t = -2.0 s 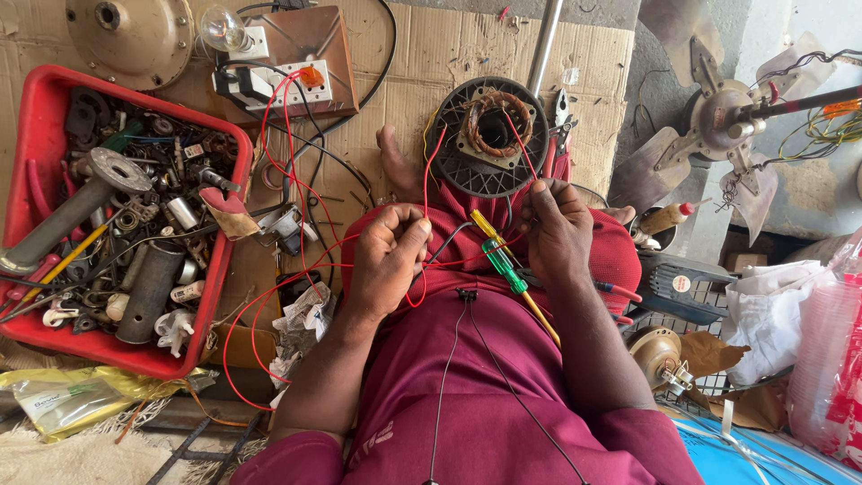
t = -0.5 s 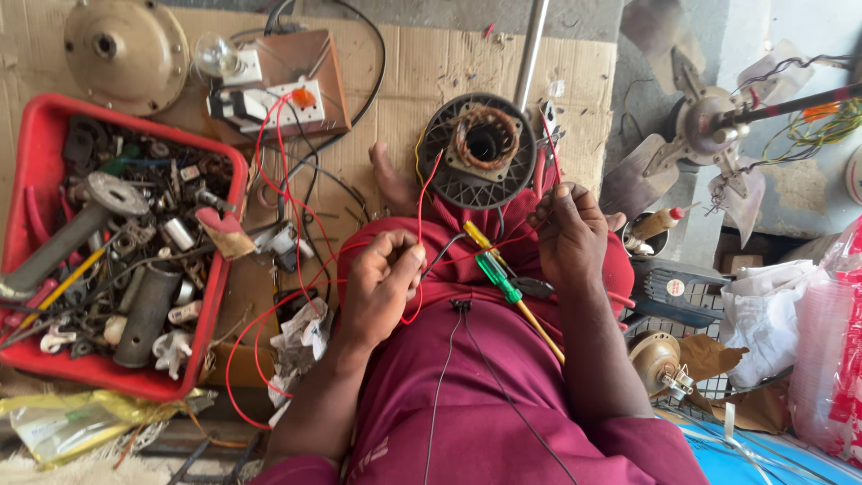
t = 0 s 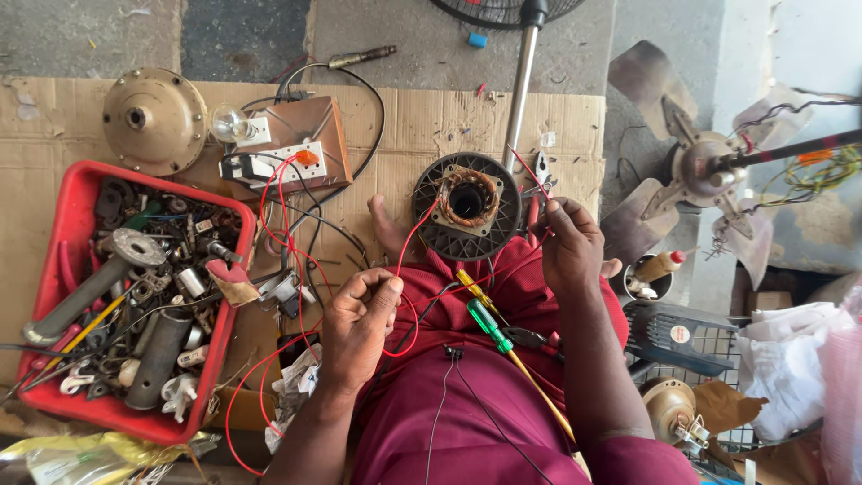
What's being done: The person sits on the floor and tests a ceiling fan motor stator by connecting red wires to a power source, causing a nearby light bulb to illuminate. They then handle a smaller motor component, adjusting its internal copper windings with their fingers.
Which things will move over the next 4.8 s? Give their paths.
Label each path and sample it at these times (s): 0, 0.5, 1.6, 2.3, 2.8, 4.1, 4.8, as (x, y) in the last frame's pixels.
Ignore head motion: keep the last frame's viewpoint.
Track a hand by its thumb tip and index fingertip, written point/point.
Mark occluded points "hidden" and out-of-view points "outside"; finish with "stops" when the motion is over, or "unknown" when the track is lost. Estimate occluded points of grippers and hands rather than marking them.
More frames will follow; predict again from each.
red test wire: (401, 256) (389, 250) (423, 234) stops
red test wire: (537, 181) (554, 171) (499, 168) stops
left hand: (396, 284)/(397, 279) (372, 274)/(373, 268) (411, 250)/(411, 250) (406, 246)/(406, 246) stops
right hand: (556, 207)/(552, 203) (568, 193)/(565, 191) (520, 174)/(515, 169) (516, 176)/(513, 170) (518, 177)/(515, 172) stops

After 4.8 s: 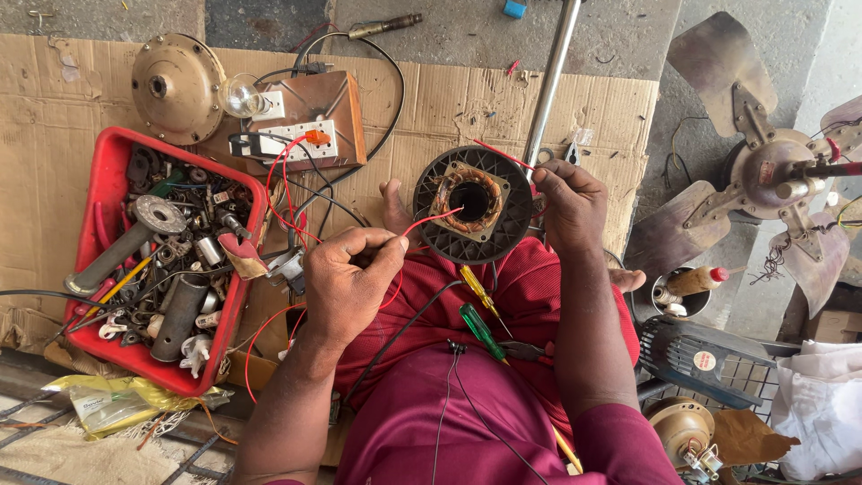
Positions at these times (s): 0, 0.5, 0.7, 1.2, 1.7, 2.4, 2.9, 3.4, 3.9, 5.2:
red test wire: (415, 225) (416, 223) (419, 226) (424, 231) (418, 226) (409, 210) (406, 209) stops
left hand: (400, 241)/(398, 242) (400, 242)/(401, 243) (403, 242)/(404, 244) (409, 247)/(409, 249) (405, 241)/(403, 242) (392, 231)/(392, 231) (390, 230)/(389, 228) stops

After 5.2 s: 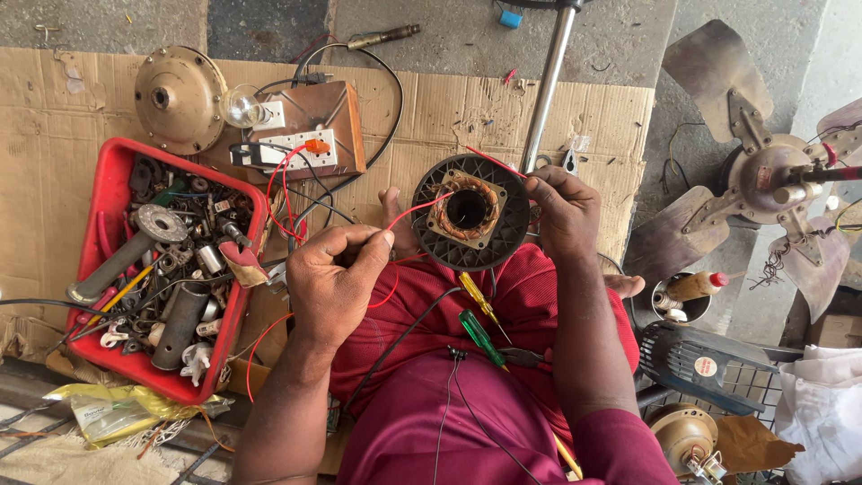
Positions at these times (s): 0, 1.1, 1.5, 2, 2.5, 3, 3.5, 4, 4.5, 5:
red test wire: (399, 218) (357, 226) (353, 224) (355, 222) (360, 224) (360, 224) (367, 245) (366, 231) stops
red test wire: (515, 171) (515, 173) (515, 173) (515, 173) (515, 173) (515, 174) (515, 175) (515, 176) (514, 176) (544, 169)
left hand: (384, 239)/(383, 236) (342, 250)/(340, 248) (338, 245)/(337, 244) (340, 240)/(341, 240) (344, 244)/(343, 242) (345, 243)/(344, 241) (350, 262)/(349, 260) (351, 250)/(351, 248) stops
right hand: (532, 183)/(530, 179) (534, 186)/(532, 183) (533, 186)/(533, 182) (532, 186)/(532, 183) (532, 187)/(531, 184) (533, 187)/(533, 183) (532, 189)/(532, 184) (531, 189)/(532, 185) (531, 189)/(532, 185) (562, 182)/(564, 175)

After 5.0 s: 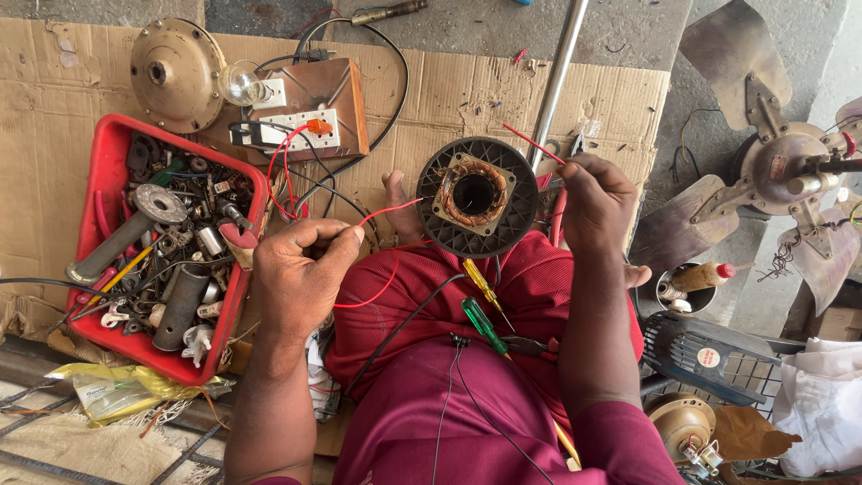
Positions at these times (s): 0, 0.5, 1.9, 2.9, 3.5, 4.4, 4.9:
red test wire: (370, 216) (370, 214) (361, 211) (354, 201) (369, 214) (400, 195) (400, 195)
red test wire: (552, 156) (531, 214) (522, 215) stops
left hand: (356, 235)/(355, 232) (354, 232)/(355, 230) (344, 231)/(343, 228) (339, 219)/(338, 219) (350, 231)/(351, 229) (384, 211)/(382, 211) (385, 211)/(383, 211)
right hand: (571, 170)/(573, 163) (552, 225)/(559, 219) (541, 225)/(546, 218) stops

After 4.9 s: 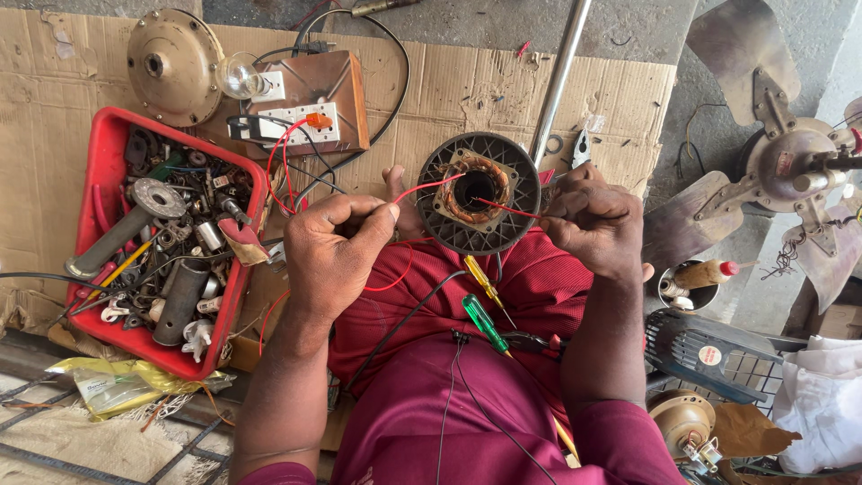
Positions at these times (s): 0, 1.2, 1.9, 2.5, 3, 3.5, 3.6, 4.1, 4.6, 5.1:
red test wire: (404, 194) (400, 189) (390, 184) stops
left hand: (389, 210)/(387, 210) (385, 205)/(383, 205) (374, 202)/(372, 202) stops

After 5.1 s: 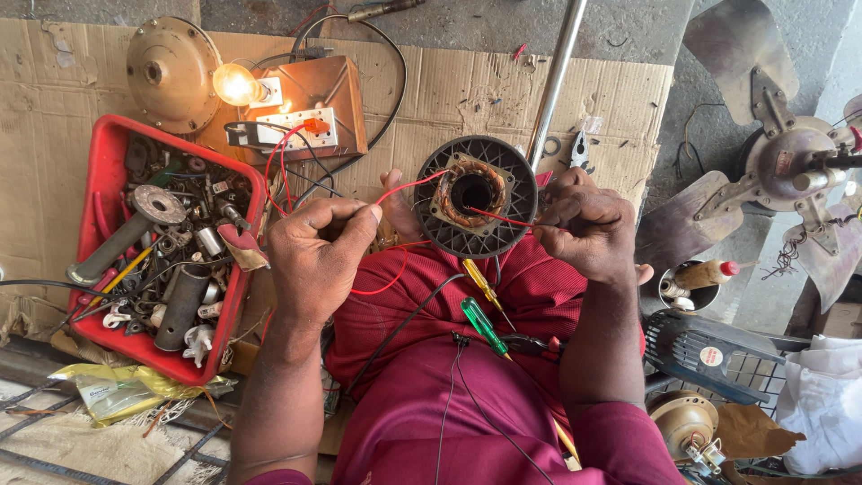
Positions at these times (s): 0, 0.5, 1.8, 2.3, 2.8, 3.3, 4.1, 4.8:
red test wire: (387, 194) (385, 194) (344, 214) (343, 209) (357, 223) (358, 219) (347, 200) (399, 147)
left hand: (370, 213)/(369, 212) (371, 213)/(369, 213) (328, 231)/(326, 228) (328, 225)/(326, 225) (338, 238)/(338, 238) (338, 233)/(337, 232) (329, 218)/(327, 215) (382, 164)/(382, 162)

